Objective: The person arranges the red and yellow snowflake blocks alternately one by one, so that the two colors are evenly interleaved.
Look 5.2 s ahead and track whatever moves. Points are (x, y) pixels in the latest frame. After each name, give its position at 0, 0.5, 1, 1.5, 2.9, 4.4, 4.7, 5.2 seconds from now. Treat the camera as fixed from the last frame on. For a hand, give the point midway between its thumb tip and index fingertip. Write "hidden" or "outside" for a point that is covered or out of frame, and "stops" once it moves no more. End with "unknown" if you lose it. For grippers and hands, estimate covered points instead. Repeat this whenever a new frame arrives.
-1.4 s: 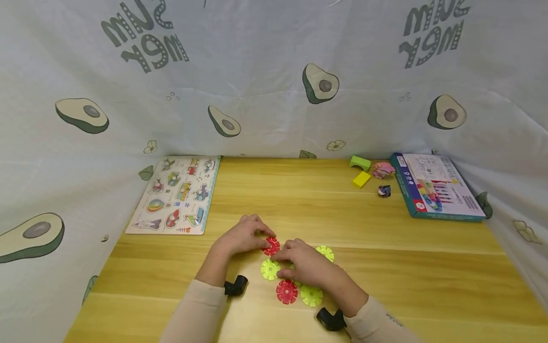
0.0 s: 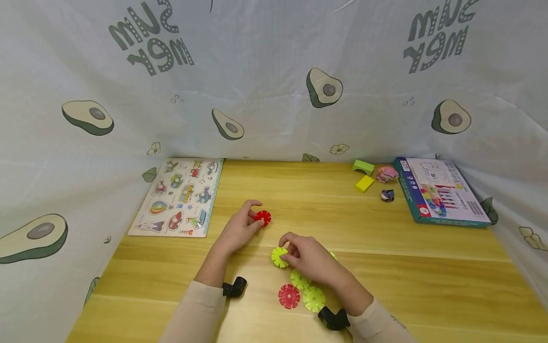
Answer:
red snowflake block: (262, 218) (235, 199) (232, 202) (237, 205) stops
yellow snowflake block: (280, 257) (272, 226) (254, 204) stops
red snowflake block: (289, 296) (289, 296) (289, 296) (289, 296) (289, 296) (283, 270) (274, 224) (269, 202)
left hand: (273, 214) (246, 195) (239, 199) (245, 204) (271, 206) stops
right hand: (290, 256) (281, 224) (263, 202) (263, 204) (288, 235) (289, 269) (283, 222) (277, 199)

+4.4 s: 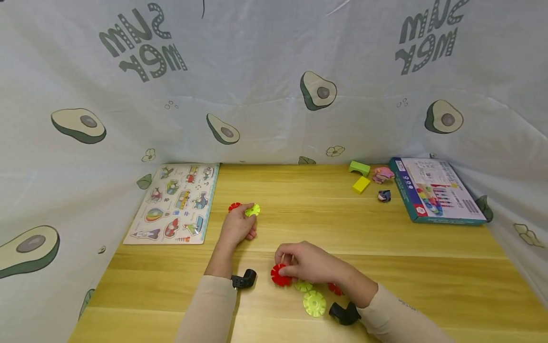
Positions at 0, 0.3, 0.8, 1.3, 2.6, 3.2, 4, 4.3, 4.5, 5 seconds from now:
red snowflake block: (282, 274) (272, 228) (266, 206) (268, 211) stops
yellow snowflake block: (303, 285) (303, 285) (303, 285) (303, 285) (303, 285) (303, 285) (308, 279) (310, 280) (309, 280) (295, 230)
left hand: (265, 211) (265, 210) (265, 211) (265, 211) (282, 210) stops
right hand: (288, 273) (281, 226) (274, 202) (278, 208) (307, 255) (312, 284) (319, 286) (322, 284) (319, 281) (302, 230)

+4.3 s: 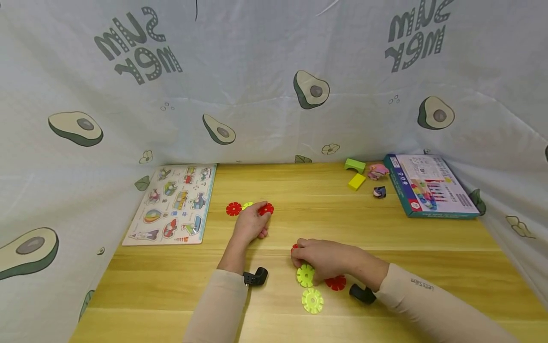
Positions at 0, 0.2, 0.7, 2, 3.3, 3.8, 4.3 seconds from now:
yellow snowflake block: (306, 275) (305, 275) (290, 227) (280, 209) stops
red snowflake block: (295, 248) (295, 248) (295, 248) (295, 248) (299, 251) (302, 213) (298, 209)
left hand: (279, 208) (279, 209) (279, 209) (281, 210) (295, 210) stops
right hand: (318, 280) (315, 277) (297, 227) (292, 207) (308, 250) (312, 210) (311, 207)

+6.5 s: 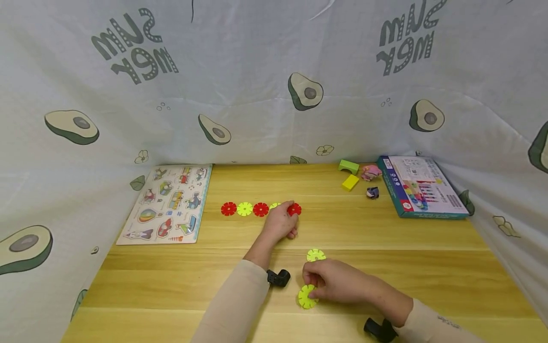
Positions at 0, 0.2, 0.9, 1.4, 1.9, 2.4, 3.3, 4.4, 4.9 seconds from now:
yellow snowflake block: (307, 296) (310, 281) (314, 211) (309, 210) (313, 211) stops
red snowflake block: (328, 278) (328, 278) (328, 278) (328, 278) (328, 278) (328, 278) (329, 277) (329, 214) (326, 209)
left hand: (306, 209) (306, 209) (306, 210) (306, 210) (311, 211) (325, 209) stops
right hand: (320, 295) (319, 277) (325, 208) (323, 209) (330, 219) (338, 253) (340, 280) (343, 212) (341, 213)

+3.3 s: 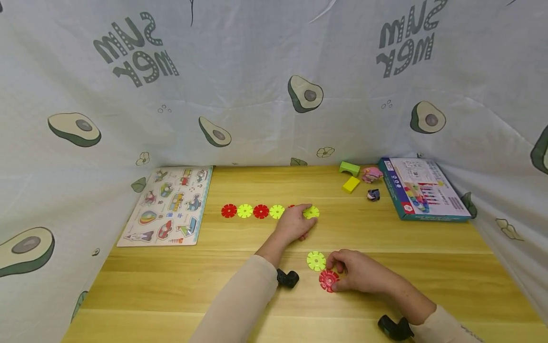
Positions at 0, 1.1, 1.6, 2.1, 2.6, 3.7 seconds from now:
red snowflake block: (329, 280) (330, 216) stops
yellow snowflake block: (316, 260) (316, 260) (316, 260) (316, 260) (320, 265) (346, 216)
left hand: (325, 213) (324, 213) (325, 213) (335, 214) (340, 215) (341, 215)
right hand: (341, 282) (344, 214) (342, 215) (332, 257) (331, 267) (361, 213)

